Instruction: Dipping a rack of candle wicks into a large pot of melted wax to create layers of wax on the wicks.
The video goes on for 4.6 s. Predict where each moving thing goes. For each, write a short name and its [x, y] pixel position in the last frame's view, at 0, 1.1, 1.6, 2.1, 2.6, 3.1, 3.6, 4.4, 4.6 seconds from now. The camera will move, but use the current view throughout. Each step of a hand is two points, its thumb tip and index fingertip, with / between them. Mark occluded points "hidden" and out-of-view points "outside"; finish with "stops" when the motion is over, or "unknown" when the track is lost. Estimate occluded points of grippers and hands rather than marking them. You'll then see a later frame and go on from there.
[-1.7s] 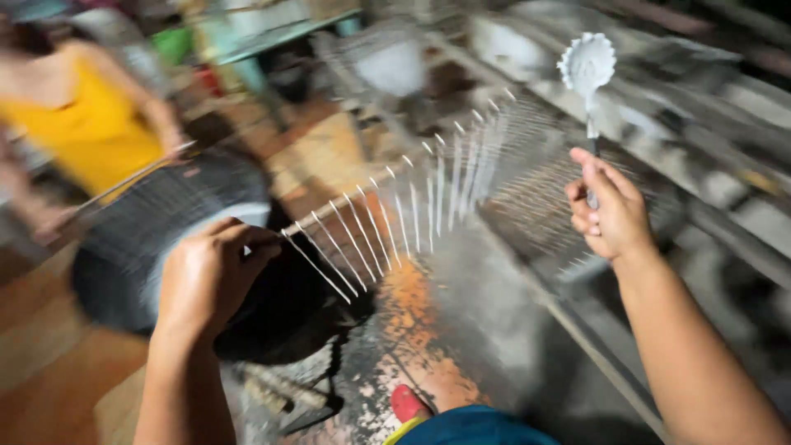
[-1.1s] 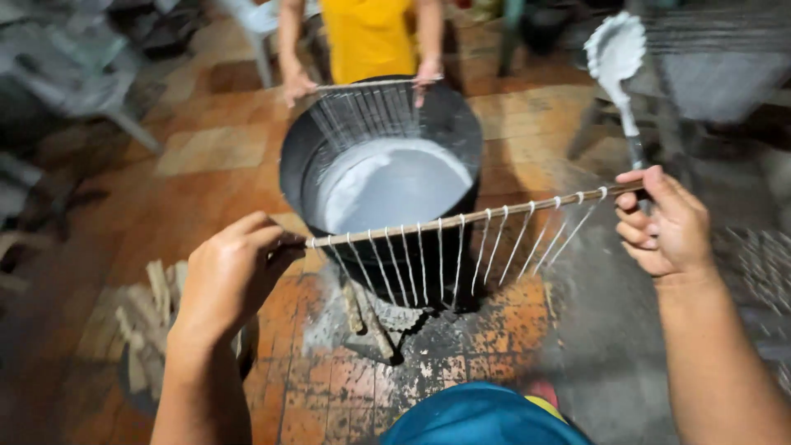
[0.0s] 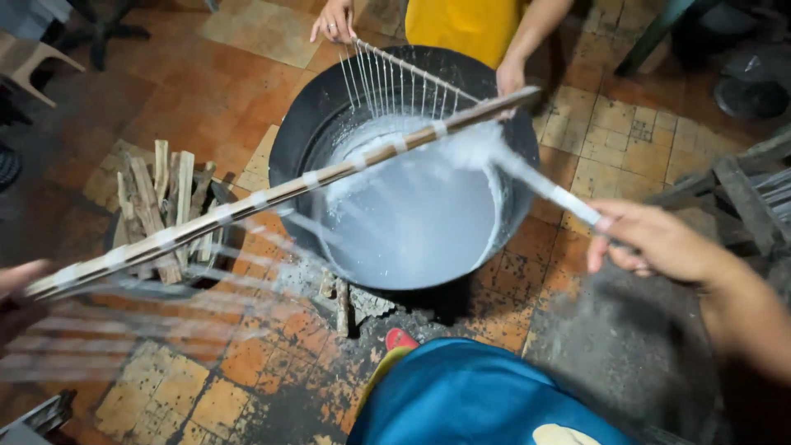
wooden rod with hanging wicks: [290, 192] hidden hidden [241, 246] [269, 206] [269, 195] [275, 173] [273, 184] [280, 155]
wax-coated ladle: [531, 177] [463, 181] [481, 217] [414, 185] [402, 198] [389, 213] [445, 250] [393, 223] [416, 240]
right hand: [600, 228]/[570, 205] [474, 185]/[483, 192] [507, 209]/[508, 209] [442, 194]/[427, 190] [500, 211]/[507, 215] [410, 209]/[400, 213] [470, 240]/[464, 243] [415, 242]/[410, 228] [466, 283]/[454, 266]

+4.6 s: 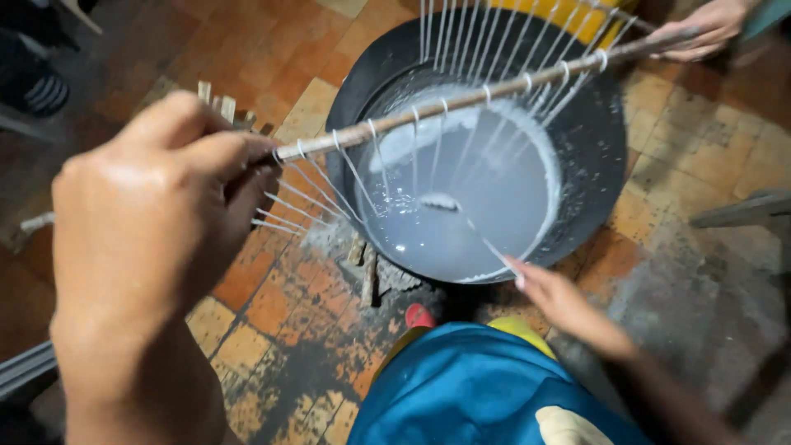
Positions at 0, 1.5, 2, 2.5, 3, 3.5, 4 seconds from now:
wooden rod with hanging wicks: [371, 130] [461, 177] [456, 175] [460, 184] [464, 171] [461, 171] [472, 162]
wax-coated ladle: [470, 226] [608, 244] [578, 236] [608, 242] [618, 246] [610, 256] [646, 255]
left hand: [269, 168]/[259, 150] [435, 180]/[436, 180] [434, 178]/[432, 178] [437, 189]/[438, 190] [438, 177]/[438, 178] [437, 176]/[436, 178] [445, 169]/[442, 168]
right hand: [519, 281]/[505, 260] [565, 319]/[556, 299] [526, 265]/[528, 255] [530, 262]/[534, 257] [528, 265]/[537, 256] [525, 272]/[533, 266] [546, 285]/[557, 279]

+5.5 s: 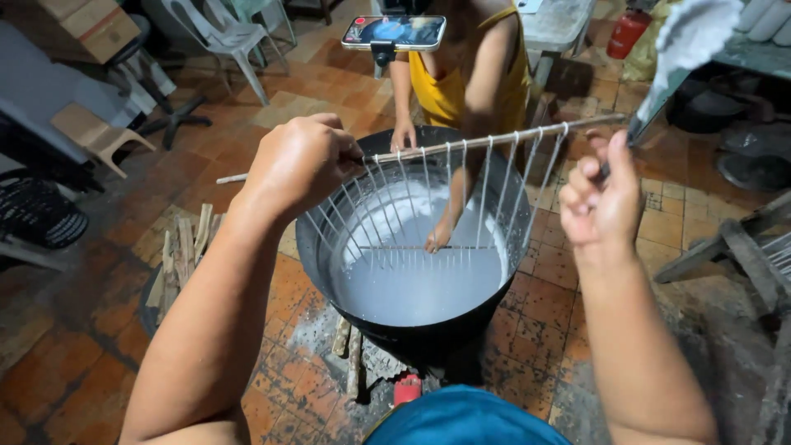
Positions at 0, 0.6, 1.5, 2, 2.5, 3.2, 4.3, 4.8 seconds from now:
wooden rod with hanging wicks: [420, 153] [413, 176] [420, 186] [427, 184] [428, 204] [431, 259] [438, 260] [431, 236]
wax-coated ladle: [661, 87] [658, 79] [637, 111] [640, 110] [607, 150] [678, 331] [661, 357] [698, 276]
left hand: [354, 171]/[357, 162] [364, 184]/[364, 162] [398, 194]/[394, 184] [413, 184]/[405, 182] [394, 211]/[394, 208] [412, 265]/[409, 267] [418, 270]/[417, 271] [407, 248]/[402, 247]
right hand: [628, 137]/[599, 144] [609, 133]/[589, 145] [600, 148]/[583, 159] [602, 148]/[585, 160] [582, 169]/[563, 169] [604, 373]/[588, 371] [566, 400]/[559, 403] [648, 351]/[631, 341]

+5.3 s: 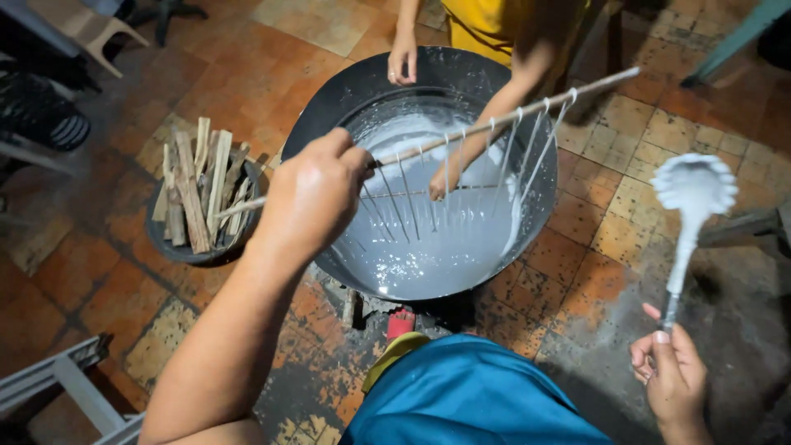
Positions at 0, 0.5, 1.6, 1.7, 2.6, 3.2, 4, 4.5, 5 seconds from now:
wooden rod with hanging wicks: [420, 151] [384, 123] [313, 121] [312, 123] [284, 115] [305, 111] [356, 121] [343, 65] outside
wax-coated ladle: [685, 245] [578, 239] [449, 275] [448, 275] [425, 265] [426, 225] [471, 230] [510, 234] [509, 282]
left hand: [360, 167]/[352, 170] [324, 150]/[310, 143] [213, 140]/[217, 139] [211, 145]/[217, 138] [202, 138]/[194, 135] [221, 126]/[220, 127] [268, 138]/[264, 134] [257, 88]/[249, 79] outside
right hand: [658, 334]/[648, 306] [615, 322]/[596, 298] [478, 267]/[486, 277] [470, 266]/[476, 280] [452, 260]/[445, 265] [450, 225]/[450, 231] [485, 191]/[496, 188] [549, 285]/[547, 270] [550, 360]/[548, 336]

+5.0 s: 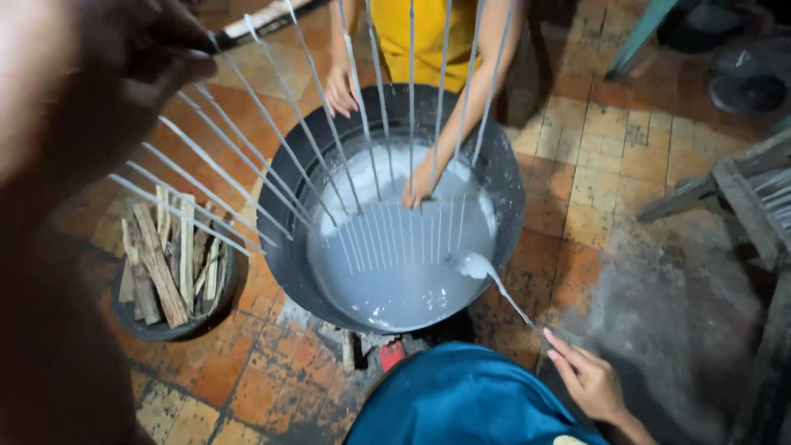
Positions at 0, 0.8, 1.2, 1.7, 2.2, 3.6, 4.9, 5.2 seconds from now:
wooden rod with hanging wicks: [278, 49] [393, 181] [389, 225] [397, 241] [399, 239] [329, 102] [393, 226] [402, 242]
wax-coated ladle: [501, 290] [670, 271] [632, 269] [599, 262] [608, 288] [557, 234] [559, 244] [548, 250]
left hand: [216, 66]/[208, 60] [344, 207]/[341, 194] [352, 237]/[349, 230] [377, 245]/[376, 248] [386, 245]/[383, 247] [298, 108]/[292, 109] [373, 236]/[371, 236] [385, 249]/[387, 252]
right hand: [556, 358]/[548, 335] [627, 365]/[616, 349] [585, 365]/[584, 349] [540, 353]/[546, 341] [527, 363]/[540, 354] [512, 331]/[518, 320] stops

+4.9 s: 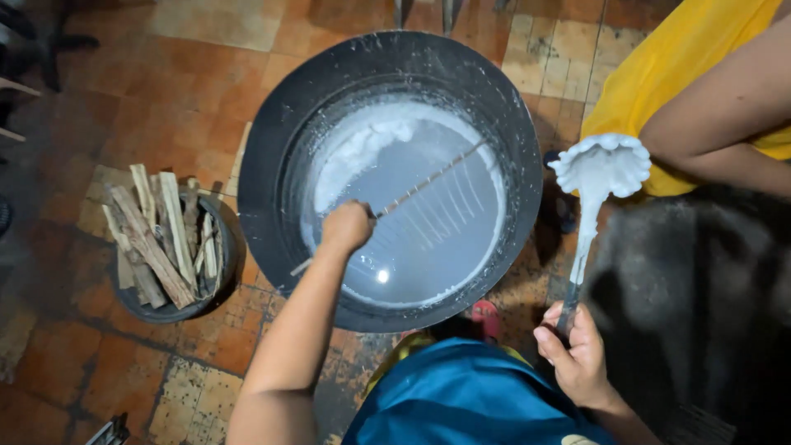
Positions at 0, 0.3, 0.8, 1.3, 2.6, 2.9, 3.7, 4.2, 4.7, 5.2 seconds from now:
wooden rod with hanging wicks: [393, 206] [404, 214] [400, 214] [397, 211] [326, 121] [325, 145] [341, 161] [387, 185] [405, 222] [401, 213]
wax-coated ladle: [586, 229] [569, 229] [554, 217] [550, 164] outside outside outside [565, 57] [517, 133] [551, 166]
left hand: [372, 220]/[370, 219] [386, 224]/[388, 226] [386, 222]/[388, 225] [382, 223]/[384, 224] [183, 161]/[160, 132] [235, 221]/[226, 215] [311, 203]/[294, 175] [344, 215]/[337, 211] [380, 232]/[377, 231] [381, 217]/[384, 220]
right hand: [540, 331]/[547, 319] [532, 323]/[538, 313] [517, 304]/[524, 296] [520, 260]/[531, 231] outside outside outside/[528, 36] [538, 97]/[579, 52] [505, 221]/[522, 186] [508, 231]/[514, 209]

